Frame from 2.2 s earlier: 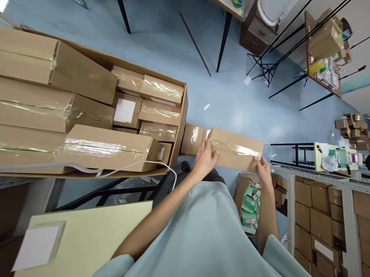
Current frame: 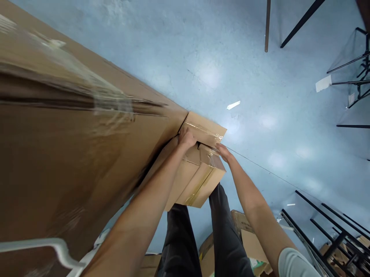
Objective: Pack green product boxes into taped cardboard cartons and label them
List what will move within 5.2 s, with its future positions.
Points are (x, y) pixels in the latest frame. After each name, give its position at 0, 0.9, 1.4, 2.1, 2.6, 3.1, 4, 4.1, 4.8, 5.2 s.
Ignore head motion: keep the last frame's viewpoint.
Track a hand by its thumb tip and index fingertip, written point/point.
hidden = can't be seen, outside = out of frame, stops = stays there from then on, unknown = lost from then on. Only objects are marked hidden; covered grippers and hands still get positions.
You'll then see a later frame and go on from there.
small taped cardboard carton: (205, 129) (207, 140) (207, 140) hidden hidden hidden hidden hidden hidden hidden

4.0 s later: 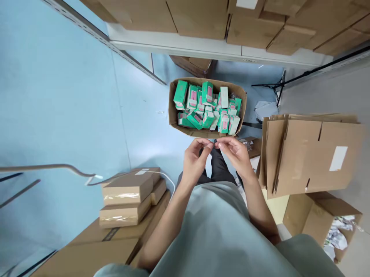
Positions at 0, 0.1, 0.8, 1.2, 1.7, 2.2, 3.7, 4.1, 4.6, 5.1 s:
green product box with pink picture: (208, 119) (208, 119) (208, 119) (205, 117) (205, 127) (211, 143) outside outside outside outside
left hand: (213, 144)/(210, 145) (216, 139)/(213, 140) (200, 129)/(199, 129) unknown
right hand: (219, 144)/(216, 142) (219, 137)/(217, 137) (204, 120)/(210, 115) (202, 116)/(209, 111) (205, 124)/(210, 119) (222, 152)/(231, 146) outside outside outside outside

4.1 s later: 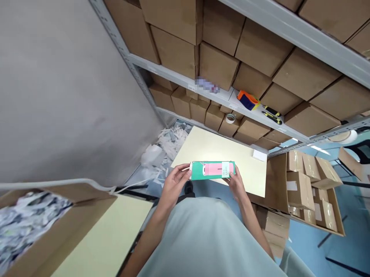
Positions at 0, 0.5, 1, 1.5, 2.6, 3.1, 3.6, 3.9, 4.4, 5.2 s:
green product box with pink picture: (212, 170) (210, 145) (221, 144) (224, 146) (219, 147) (226, 153) (223, 151) (226, 151) (224, 148) (225, 148)
left hand: (191, 170)/(190, 166) (195, 139)/(196, 138) (211, 132)/(209, 134) (214, 135)/(213, 142) (217, 138)/(214, 136) (224, 148)/(217, 140) (223, 165)/(216, 157) (223, 162)/(218, 156) (221, 162)/(215, 157) (221, 159)/(216, 155)
right hand: (230, 172)/(229, 162) (226, 156)/(226, 149) (234, 148)/(235, 148) (235, 147)/(234, 148) (231, 157)/(229, 158) (228, 149)/(233, 142) (227, 146)/(236, 139) (230, 141)/(232, 139) (228, 141)/(233, 135) (228, 140)/(233, 136)

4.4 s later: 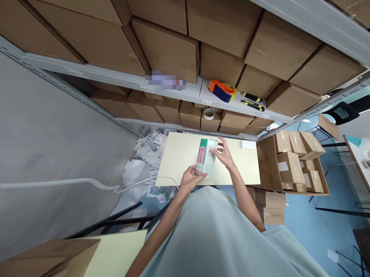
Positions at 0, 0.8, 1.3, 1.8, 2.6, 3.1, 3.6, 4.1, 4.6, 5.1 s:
green product box with pink picture: (206, 157) (208, 157) (212, 158) (213, 157) (209, 162) (186, 166) (177, 150) (173, 147) stops
left hand: (208, 174)/(200, 167) (206, 172)/(201, 165) (206, 170)/(205, 165) (216, 171)/(207, 161) (201, 157)/(208, 159) (173, 152)/(185, 155) (154, 159)/(166, 162) (156, 160)/(157, 159) (137, 189)/(139, 189) outside
right hand: (209, 149)/(215, 138) (210, 147)/(214, 139) (214, 149)/(219, 140) (218, 150)/(227, 140) (215, 167)/(214, 157) (183, 180)/(180, 172) (166, 139)/(176, 136) (167, 143)/(176, 134) (165, 177)/(167, 163) outside/(124, 270)

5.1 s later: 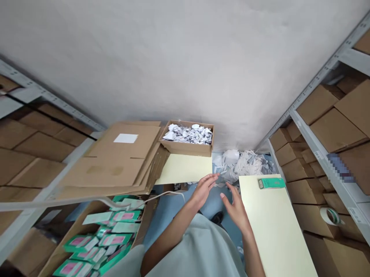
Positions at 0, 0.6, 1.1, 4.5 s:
foldable cardboard carton with white label: (114, 156) (65, 161) (49, 169) outside
left hand: (217, 178)/(216, 178) (96, 183)/(98, 182) (84, 190)/(83, 193) (311, 224)/(309, 213)
right hand: (222, 194)/(224, 183) (118, 178)/(128, 174) unknown

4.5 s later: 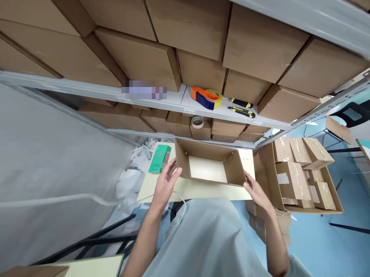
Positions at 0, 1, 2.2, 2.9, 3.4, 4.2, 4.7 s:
foldable cardboard carton with white label: (209, 163) (204, 170) (210, 168) (207, 168) (200, 179) stops
orange and blue tape dispenser: (206, 98) (206, 98) (206, 98) (206, 98) (206, 98) (200, 96) (214, 135)
left hand: (179, 168)/(176, 158) (188, 179)/(188, 168) (189, 163)/(188, 162) unknown
right hand: (240, 182)/(239, 171) (225, 173)/(227, 161) (231, 169)/(231, 167) (231, 166)/(231, 165) (211, 118)/(212, 109) (204, 107)/(205, 101) (211, 150)/(209, 143)

